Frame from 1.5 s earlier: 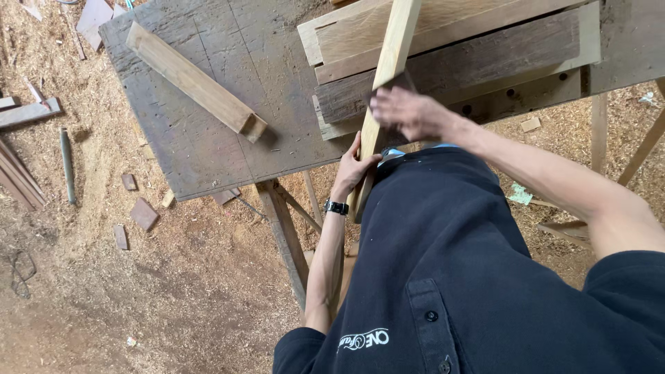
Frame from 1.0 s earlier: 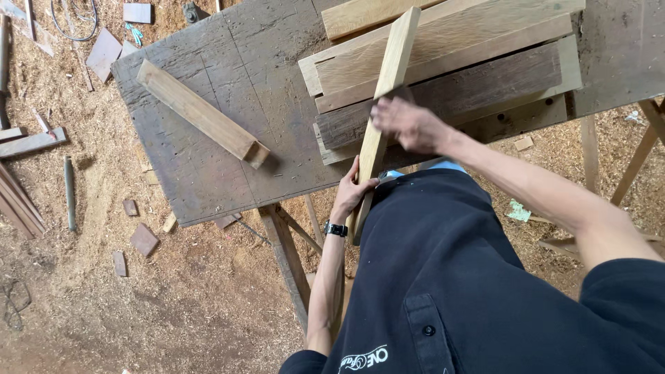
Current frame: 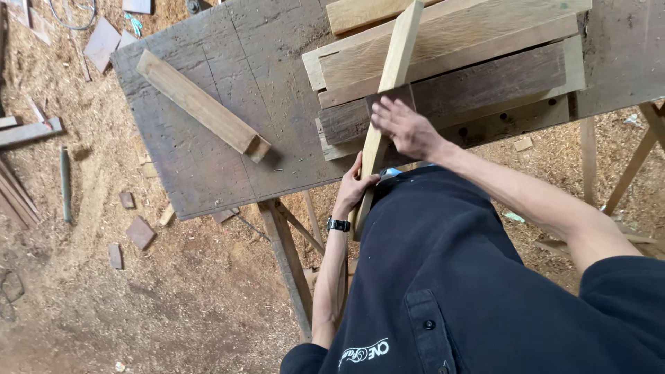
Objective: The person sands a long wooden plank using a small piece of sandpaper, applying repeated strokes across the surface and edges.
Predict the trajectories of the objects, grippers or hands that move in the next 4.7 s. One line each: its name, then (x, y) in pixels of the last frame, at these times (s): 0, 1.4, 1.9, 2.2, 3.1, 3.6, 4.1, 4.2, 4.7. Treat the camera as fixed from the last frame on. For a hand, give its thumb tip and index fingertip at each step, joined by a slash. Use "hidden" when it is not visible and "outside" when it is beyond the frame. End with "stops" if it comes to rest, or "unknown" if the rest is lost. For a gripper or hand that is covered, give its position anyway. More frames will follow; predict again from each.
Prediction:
long pale wooden plank: (382, 115) (381, 119) (377, 125) (373, 124) (376, 122) (375, 123) (371, 125) (371, 122) (367, 119)
small dark sandpaper piece: (391, 104) (403, 32) (387, 94) (375, 120) (388, 64) (386, 56) (378, 54) (376, 51) (371, 45)
left hand: (379, 177)/(361, 150) (380, 179)/(359, 152) (382, 171)/(361, 147) (378, 168)/(362, 145) (378, 166)/(363, 146) (378, 167)/(365, 148) (371, 166)/(369, 148) (370, 166)/(369, 149) (364, 168)/(376, 165)
right hand: (394, 116)/(377, 106) (383, 45)/(383, 32) (390, 111)/(373, 103) (387, 138)/(364, 131) (396, 69)/(383, 72) (398, 69)/(374, 67) (385, 70)/(365, 68) (380, 74)/(361, 67) (370, 68)/(352, 60)

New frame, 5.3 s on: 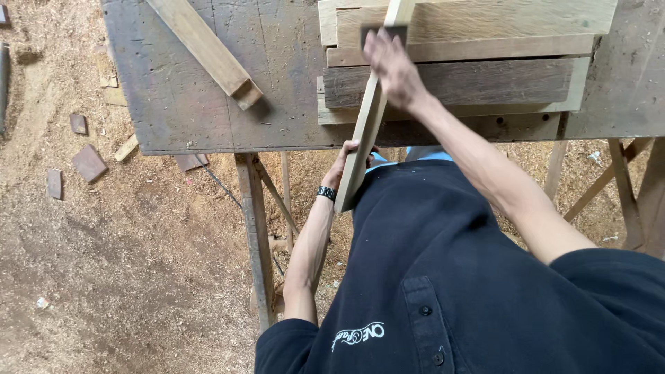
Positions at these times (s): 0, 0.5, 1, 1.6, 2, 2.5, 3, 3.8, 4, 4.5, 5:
long pale wooden plank: (374, 96) (374, 97) (373, 101) (387, 95) (390, 93) (386, 101) stops
small dark sandpaper piece: (383, 38) (386, 25) (390, 18) (402, 29) (398, 80) (400, 74) (407, 77) outside outside hidden hidden
left hand: (357, 142)/(374, 150) (355, 143)/(374, 153) (354, 143)/(376, 152) (366, 159)/(371, 139) (368, 163)/(369, 135) stops
right hand: (379, 71)/(361, 54) (381, 59)/(360, 40) (381, 47)/(367, 30) (400, 59)/(382, 48) (404, 94)/(386, 83) (410, 93)/(387, 88) (404, 97)/(389, 83) (420, 15)/(406, 3) (420, 2)/outside outside unknown

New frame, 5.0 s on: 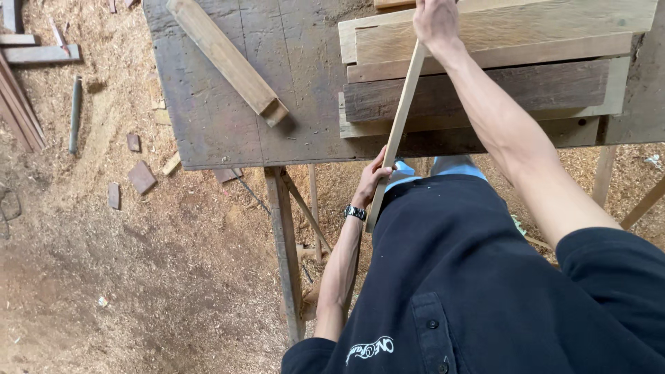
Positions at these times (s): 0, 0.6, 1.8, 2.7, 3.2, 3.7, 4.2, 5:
long pale wooden plank: (402, 111) (399, 109) (401, 109) (407, 106) (404, 122) (398, 127) (402, 121) (415, 98)
small dark sandpaper piece: hidden outside hidden outside outside (414, 79) (408, 97) (438, 81)
left hand: (389, 171)/(385, 145) (388, 172)/(385, 145) (392, 174)/(383, 147) (395, 173)/(386, 146) (391, 174)/(386, 148) (391, 174)/(391, 149) (402, 175)/(391, 148) (409, 158)/(372, 112)

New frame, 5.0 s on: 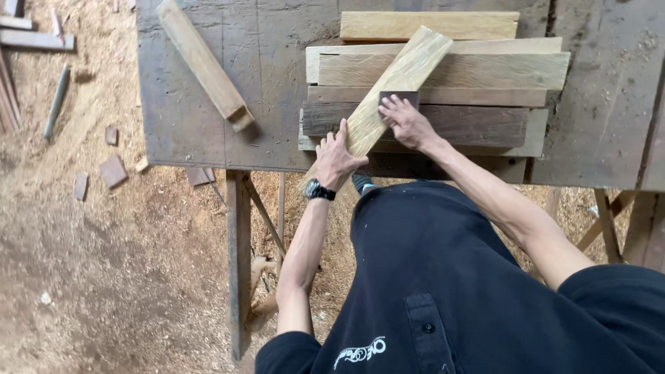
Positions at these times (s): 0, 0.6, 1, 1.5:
long pale wooden plank: (376, 110) (391, 90) (382, 106) (389, 109)
small dark sandpaper piece: (399, 102) (400, 104) (407, 100) (423, 68)
left hand: (367, 163)/(339, 118) (369, 152)/(350, 111) (355, 167)/(330, 131) (356, 171)/(332, 133)
right hand: (390, 118)/(383, 105) (387, 118)/(384, 103) (389, 113)/(388, 101) (416, 86)/(403, 76)

